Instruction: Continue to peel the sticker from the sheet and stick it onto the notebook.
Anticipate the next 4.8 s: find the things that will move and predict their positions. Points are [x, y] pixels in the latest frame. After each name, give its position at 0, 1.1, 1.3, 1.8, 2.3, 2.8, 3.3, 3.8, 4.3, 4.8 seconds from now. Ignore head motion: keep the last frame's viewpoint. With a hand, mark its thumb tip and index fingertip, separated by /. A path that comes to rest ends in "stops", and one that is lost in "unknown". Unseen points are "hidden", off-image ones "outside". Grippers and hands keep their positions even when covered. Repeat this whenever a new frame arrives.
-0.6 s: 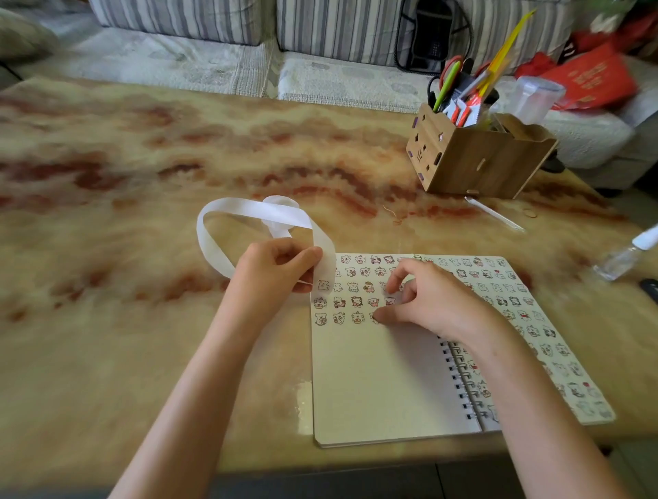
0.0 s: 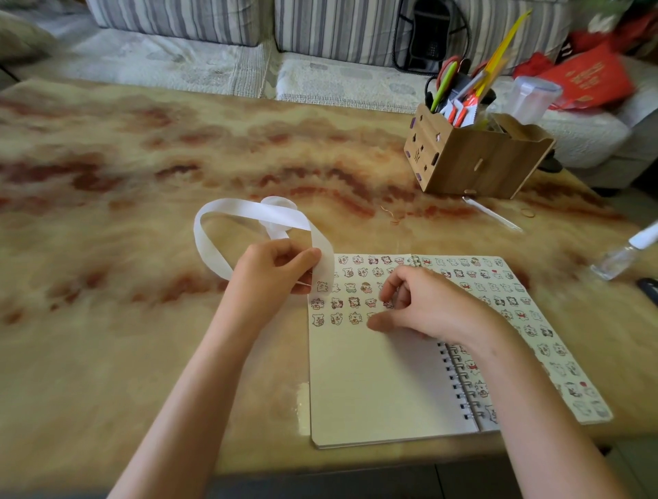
small cartoon sticker: [322, 286] [332, 273] [336, 268] [343, 264] [343, 267] [341, 268] [391, 307] [392, 316] stops
left hand: [314, 251]/[322, 262] [319, 237]/[325, 253] [321, 233]/[331, 257] [335, 251]/[340, 260] [338, 251]/[343, 261] [330, 250]/[336, 264] [324, 265]/[329, 279] [326, 267]/[329, 283] stops
right hand: [358, 321]/[379, 300] [333, 266]/[336, 258] [340, 262]/[339, 258] [347, 258]/[346, 256] [346, 258]/[347, 259] [345, 263]/[349, 268] [390, 305]/[391, 306] [389, 309]/[393, 312] [388, 312]/[391, 316] [382, 312]/[402, 289]

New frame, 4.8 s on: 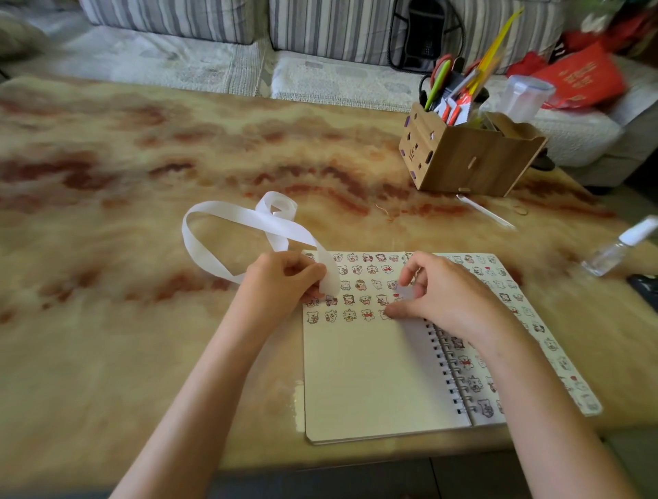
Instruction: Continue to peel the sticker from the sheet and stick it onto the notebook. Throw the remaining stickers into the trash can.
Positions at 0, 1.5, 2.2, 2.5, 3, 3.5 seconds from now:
white sticker backing strip: [244, 215] [228, 211] [209, 239] outside outside outside
left hand: [322, 267]/[325, 281] [234, 245]/[239, 248] [199, 250]/[196, 239] [1, 343]/outside outside outside
right hand: [376, 309]/[396, 286] [267, 198]/[291, 165] [218, 236]/[213, 225] outside outside outside

